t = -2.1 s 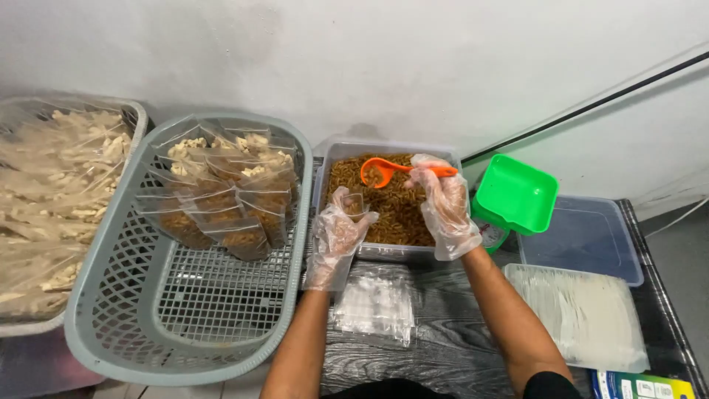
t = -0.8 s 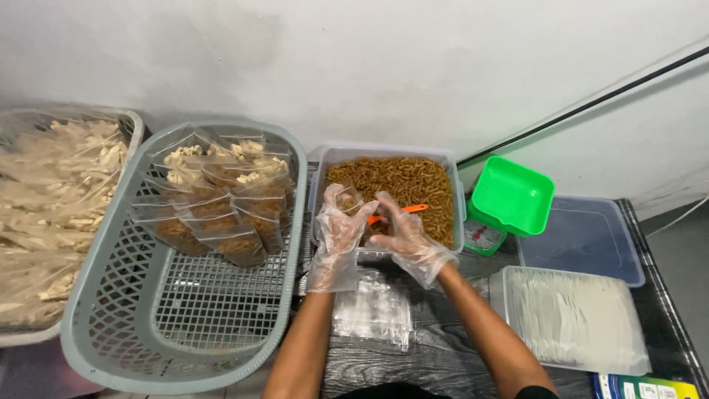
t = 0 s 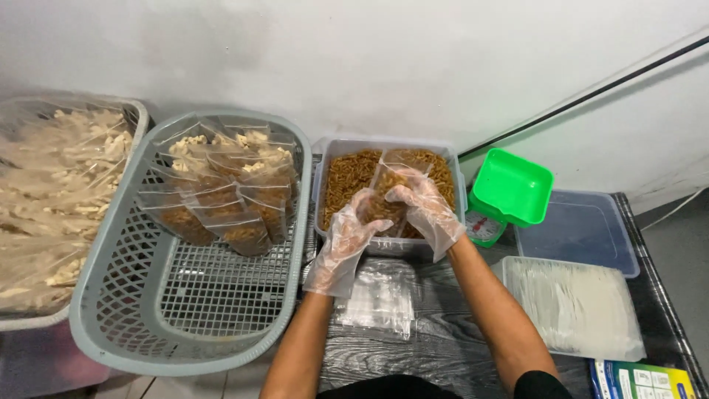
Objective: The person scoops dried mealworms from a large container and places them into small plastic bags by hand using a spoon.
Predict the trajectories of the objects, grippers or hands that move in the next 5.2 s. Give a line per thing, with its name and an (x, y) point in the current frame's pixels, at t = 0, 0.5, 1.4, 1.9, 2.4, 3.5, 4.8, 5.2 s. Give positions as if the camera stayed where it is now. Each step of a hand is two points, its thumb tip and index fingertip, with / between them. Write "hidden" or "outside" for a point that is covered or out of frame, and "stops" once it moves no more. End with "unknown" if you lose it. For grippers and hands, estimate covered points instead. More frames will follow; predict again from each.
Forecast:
small clear zip bag of mealworms: (389, 191) (387, 199) (386, 208) (381, 206) (382, 220) (528, 175) (524, 179) (524, 179)
left hand: (397, 223)/(382, 190) (356, 209)/(349, 202) (354, 226)/(360, 212) (355, 232)/(353, 223) (350, 236)/(351, 235) (531, 164)/(518, 150) (492, 171)/(489, 152) (441, 192)/(437, 172)
right hand: (386, 188)/(387, 173) (405, 193)/(410, 196) (414, 195)/(419, 198) (410, 192)/(412, 200) (398, 202)/(400, 209) (546, 155)/(548, 155) (549, 163)/(581, 137) (569, 178)/(605, 161)

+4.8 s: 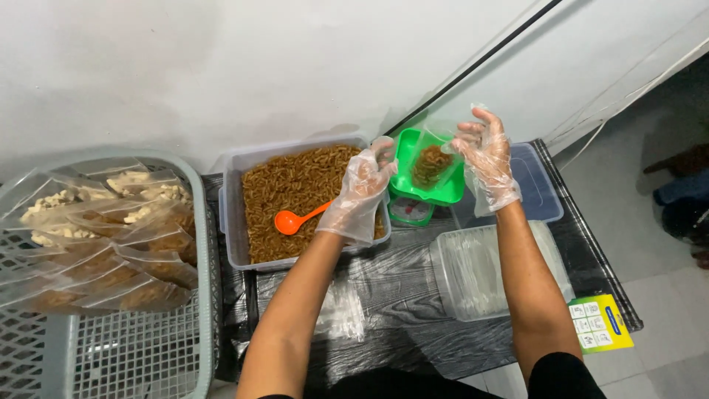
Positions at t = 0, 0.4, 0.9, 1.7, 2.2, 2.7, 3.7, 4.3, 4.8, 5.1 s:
small clear zip bag of mealworms: (432, 162) (432, 162) (432, 162) (432, 162) (432, 162) (432, 162) (372, 206) (304, 233) (313, 236) (310, 236)
left hand: (400, 162)/(393, 141) (345, 201)/(339, 179) (313, 250)/(295, 241) (317, 258)/(284, 240) (332, 256)/(298, 237) (331, 254)/(292, 245) (324, 250)/(310, 218) (293, 234)/(288, 221) stops
right hand: (452, 142)/(478, 109) (473, 155)/(504, 130) (379, 264)/(381, 240) (352, 267)/(351, 235) (349, 266)/(345, 233) (425, 196)/(436, 172) (402, 175)/(404, 173) (310, 210)/(309, 210) (318, 214)/(316, 216) (316, 216)/(315, 217)

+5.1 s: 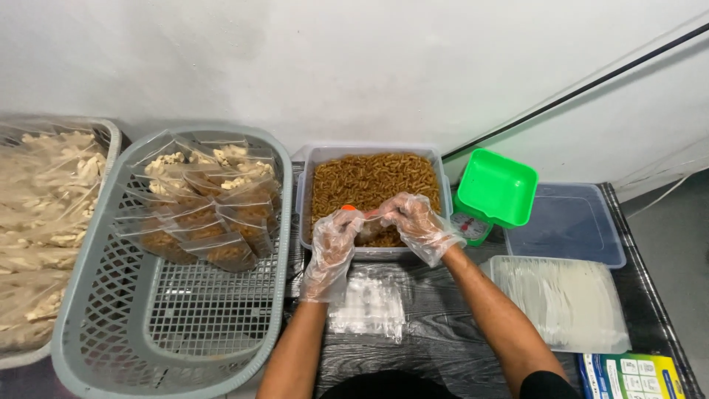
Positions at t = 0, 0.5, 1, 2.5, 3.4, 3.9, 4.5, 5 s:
small clear zip bag of mealworms: (376, 228) (371, 227) (359, 207) (159, 253) stops
left hand: (365, 219)/(366, 213) (370, 220)/(367, 214) (376, 217)/(325, 178) (204, 284)/(191, 283) (336, 291)/(315, 274) (328, 300)/(327, 295) (332, 309)/(310, 287) (383, 321)/(357, 258)
right hand: (384, 211)/(382, 211) (376, 217)/(375, 216) (373, 198)/(373, 194) (208, 251)/(200, 246) (377, 306)/(380, 278) (390, 292)/(390, 274) (383, 282)/(383, 287) (375, 285)/(370, 281)

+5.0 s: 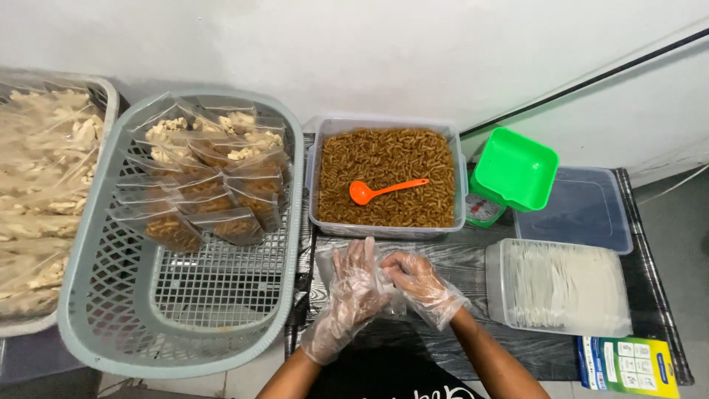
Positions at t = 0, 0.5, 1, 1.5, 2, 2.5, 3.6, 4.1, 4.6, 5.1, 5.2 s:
orange plastic spoon: (384, 191) (384, 191) (384, 191) (384, 191) (384, 191) (384, 191) hidden (411, 179) (384, 158) (367, 181) (368, 188)
small clear zip bag: (379, 275) (380, 272) (382, 267) (381, 260) (387, 248) (361, 183) (349, 184) (358, 189) stops
left hand: (391, 303)/(370, 240) (391, 298)/(373, 240) (390, 280)/(373, 234) (399, 282)/(379, 227) (412, 265)/(403, 228) (384, 182)/(353, 156) (371, 184)/(334, 157) (378, 197)/(348, 164) stops
right hand: (387, 267)/(382, 263) (392, 263)/(391, 251) (390, 265)/(390, 261) (388, 257)/(384, 258) (403, 259)/(379, 236) (403, 173)/(400, 154) (375, 208)/(383, 197) (423, 191)/(422, 183) (404, 177)/(399, 168) (382, 191)/(376, 184) (391, 200)/(382, 191)

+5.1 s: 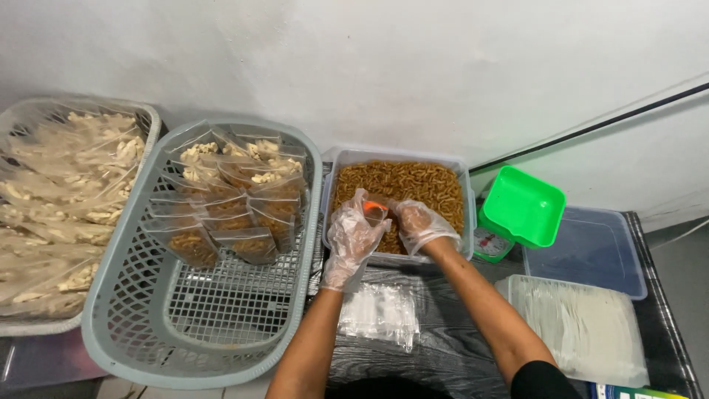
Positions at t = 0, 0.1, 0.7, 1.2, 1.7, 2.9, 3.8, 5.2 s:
orange plastic spoon: (382, 207) (382, 214) (422, 222) (399, 186) (389, 177) (423, 206) (393, 213) (399, 177)
right hand: (396, 217)/(390, 211) (405, 226)/(396, 218) (435, 230)/(434, 221) (423, 206)/(417, 194) (412, 201)/(401, 176) (437, 216)/(437, 211) (415, 225)/(411, 221) (415, 209)/(429, 216)

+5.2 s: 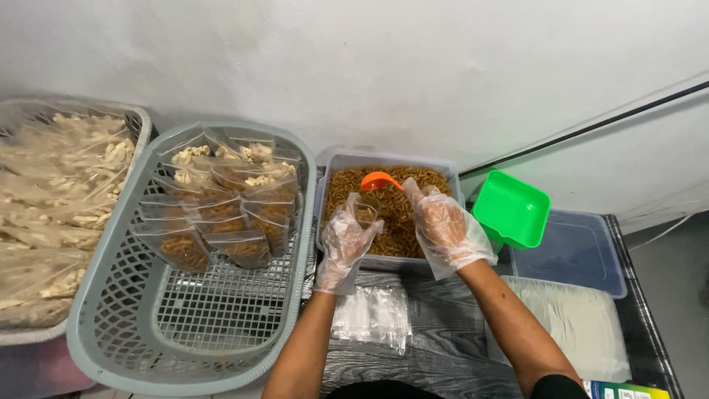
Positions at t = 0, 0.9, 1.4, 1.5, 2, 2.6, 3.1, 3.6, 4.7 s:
orange plastic spoon: (391, 182) (417, 243) (414, 200) (406, 189) (400, 196) (398, 218) (395, 240) stops
small clear zip bag: (364, 216) (357, 213) (361, 216) (363, 217) (365, 216) (369, 218) (374, 208) (374, 203) (382, 203)
left hand: (382, 222)/(358, 196) (374, 212)/(345, 188) (381, 219)/(353, 192) (382, 221)/(355, 194) (382, 222)/(356, 193) (381, 225)/(362, 194) (392, 239)/(356, 184) (389, 233)/(352, 189) (361, 213)/(351, 196)
right hand: (406, 214)/(420, 220) (424, 248)/(429, 243) (434, 213)/(436, 209) (422, 204)/(428, 203) (405, 202)/(420, 210) (370, 229)/(369, 211) (386, 198)/(384, 203) (389, 196)/(391, 194) (407, 187)/(413, 193)

